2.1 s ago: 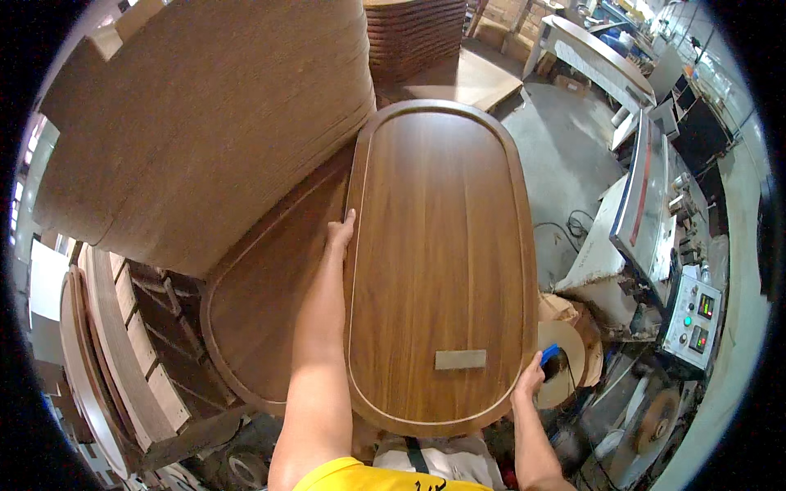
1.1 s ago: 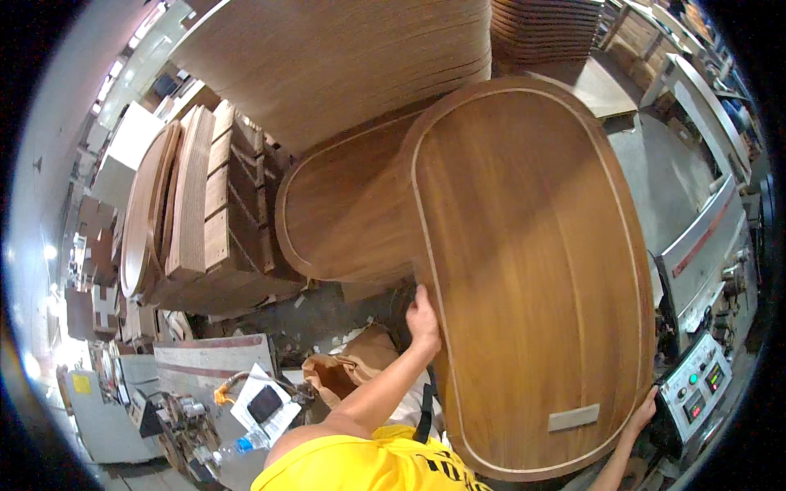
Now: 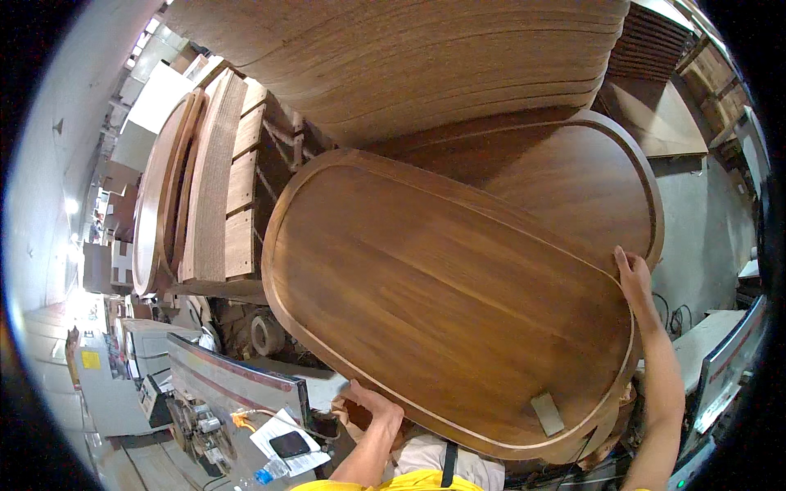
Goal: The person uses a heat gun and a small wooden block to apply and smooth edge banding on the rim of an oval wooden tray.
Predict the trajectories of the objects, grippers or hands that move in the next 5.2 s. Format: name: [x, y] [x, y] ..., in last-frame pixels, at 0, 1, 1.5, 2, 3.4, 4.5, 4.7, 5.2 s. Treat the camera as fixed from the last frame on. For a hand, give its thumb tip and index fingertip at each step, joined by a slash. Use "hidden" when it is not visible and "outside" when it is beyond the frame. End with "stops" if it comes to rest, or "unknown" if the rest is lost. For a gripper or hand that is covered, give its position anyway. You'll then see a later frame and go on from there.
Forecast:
oval wooden tray: [445, 301] [486, 314] [464, 316] [494, 303] [508, 305] [533, 330] [530, 329] [527, 322]
small wooden block: [548, 414] [568, 387] [549, 390] [553, 366] stops
blue heat gun: [597, 417] [597, 417] [597, 417] [597, 417] [603, 432] [575, 453] [572, 454] [596, 444]
left hand: [353, 379]/[367, 365] [353, 381]/[373, 372] [349, 381]/[370, 373] [438, 399]/[435, 392] [487, 412]/[481, 399] [500, 409]/[497, 407] stops
right hand: [619, 247]/[621, 261] [589, 252]/[600, 235] [631, 275]/[638, 255] [582, 435]/[597, 419] [578, 451]/[583, 453] [542, 477]/[551, 473] [545, 477]/[552, 474] [564, 481]/[571, 476]

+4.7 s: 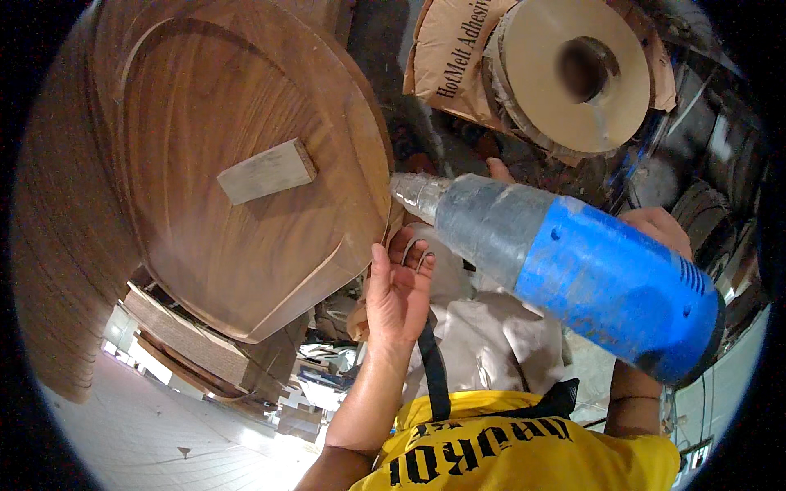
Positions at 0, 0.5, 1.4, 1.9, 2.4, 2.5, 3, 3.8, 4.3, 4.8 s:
blue heat gun: [553, 255] [555, 247] [305, 237] [478, 272] [498, 292] [507, 303] [479, 255] [254, 273] [376, 312] [457, 340]
left hand: [370, 249]/[393, 229] [379, 248]/[399, 226] [387, 250]/[412, 230] [391, 252]/[410, 229] [386, 250]/[404, 229] [387, 249]/[404, 228] [384, 250]/[404, 230] [391, 250]/[407, 231] stops
right hand: [607, 248]/[615, 229] [646, 245]/[652, 223] [690, 233]/[684, 190] [686, 246]/[685, 216] [653, 263]/[658, 244] [656, 268]/[662, 248] [666, 240]/[672, 221] [680, 235]/[686, 210] [686, 250]/[693, 223] [649, 290]/[657, 262]

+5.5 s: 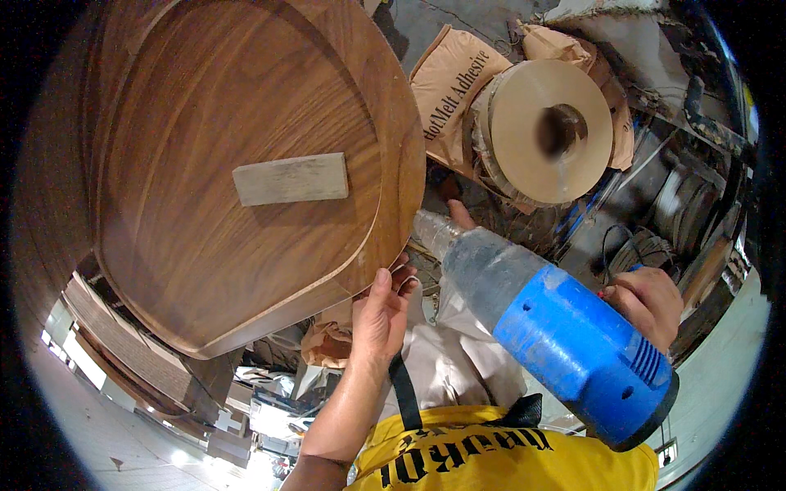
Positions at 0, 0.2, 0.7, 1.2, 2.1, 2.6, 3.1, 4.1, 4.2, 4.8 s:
blue heat gun: [536, 313] [536, 318] [533, 317] [562, 249] [551, 158] [549, 176] [539, 202] [531, 248] [531, 249] [543, 219]
left hand: [382, 272]/[386, 252] [381, 273]/[384, 254] [381, 273]/[387, 253] [370, 271]/[385, 254] [355, 270]/[371, 251] stops
right hand: [595, 308]/[612, 289] [591, 306]/[612, 293] [587, 304]/[613, 290] [606, 256]/[619, 239] [558, 196]/[568, 188] [556, 211]/[566, 198] [548, 235]/[561, 217] [529, 278]/[550, 259] [528, 279]/[549, 259] [539, 253]/[556, 239]

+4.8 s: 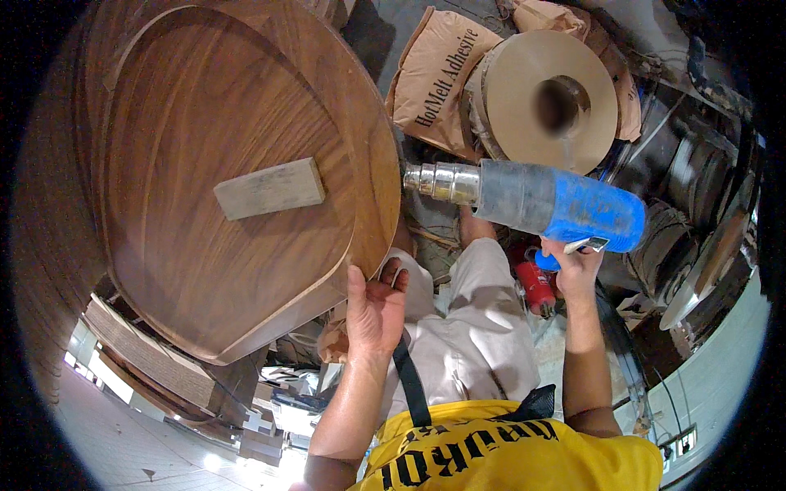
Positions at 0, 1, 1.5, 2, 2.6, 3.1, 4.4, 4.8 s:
blue heat gun: [547, 203] [594, 196] [569, 304] [572, 266] [539, 136] [533, 119] [521, 204] [513, 211]
left hand: [346, 270]/[368, 252] [356, 268]/[373, 244] [354, 268]/[373, 246] [349, 267]/[371, 246] [327, 270]/[358, 253] stops
right hand: [545, 239]/[562, 223] [629, 239]/[639, 219] [624, 304]/[638, 282] [610, 278]/[623, 255] [550, 175]/[557, 166] [550, 159]/[557, 149] [535, 235]/[547, 220] [525, 246]/[538, 232]

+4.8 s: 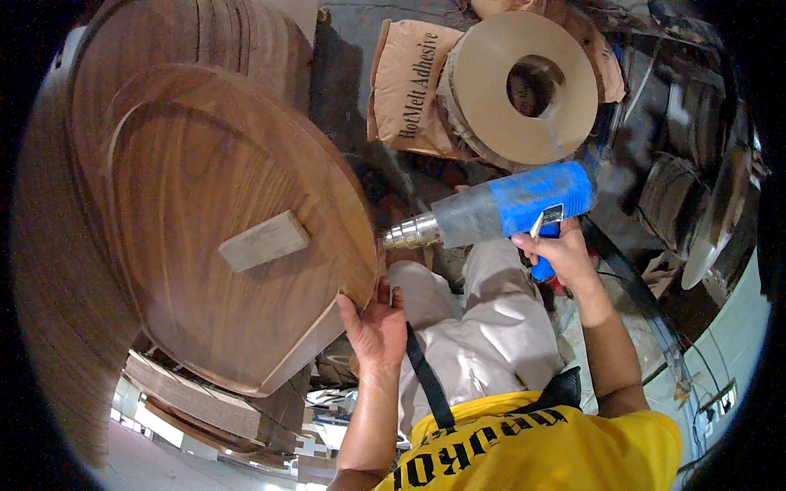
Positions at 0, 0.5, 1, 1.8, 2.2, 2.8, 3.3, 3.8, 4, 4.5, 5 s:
oval wooden tray: [231, 228] [232, 227] [231, 233] [231, 259] [229, 266] [227, 236] [198, 299] [203, 307] [211, 300] [203, 264] [207, 257]
small wooden block: [263, 241] [263, 241] [263, 241] [263, 241] [263, 241] [467, 141] [423, 96] [396, 72] [412, 75] [372, 153] [371, 162]
blue heat gun: [501, 207] [506, 202] [517, 103] [537, 69] [519, 76] stops
left hand: [333, 299]/[360, 277] [335, 300]/[360, 278] [340, 298]/[362, 278] [373, 270]/[388, 241] [380, 257]/[389, 231] [377, 272]/[397, 250] [248, 175]/[200, 154] [207, 148]/[162, 140] [218, 147]/[173, 137] [205, 170]/[158, 162] [195, 170]/[148, 164]
right hand: [518, 241]/[529, 223] [517, 234]/[529, 226] [513, 145]/[522, 146] [545, 73]/[553, 72] [275, 234]/[229, 200] [460, 71]/[397, 67] [354, 113]/[324, 124] [335, 103]/[315, 114] [370, 91]/[345, 101] [348, 118]/[324, 117] [334, 125]/[305, 116]

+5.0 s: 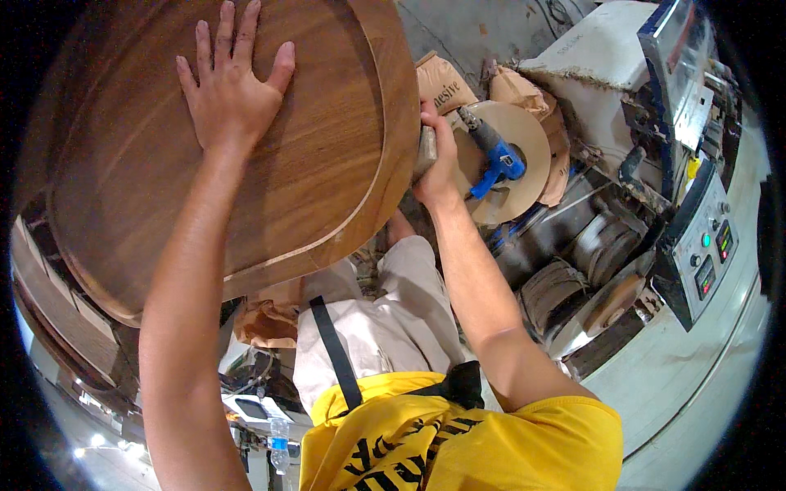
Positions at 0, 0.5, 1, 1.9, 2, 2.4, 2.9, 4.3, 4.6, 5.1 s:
oval wooden tray: [227, 129] hidden hidden [256, 144] [260, 142] [270, 144] hidden hidden hidden [276, 141]
small wooden block: [425, 151] [429, 156] [425, 163] [421, 168] [425, 168] [431, 171] [437, 177] [435, 203] [427, 212] [433, 180]
right hand: [431, 111]/[404, 86] [435, 112]/[408, 83] [429, 120]/[405, 86] [430, 129]/[402, 110] [434, 128]/[405, 109] [442, 133]/[415, 106] [450, 139]/[427, 109] [465, 165]/[442, 139] [458, 175]/[437, 146] [452, 140]/[426, 119]

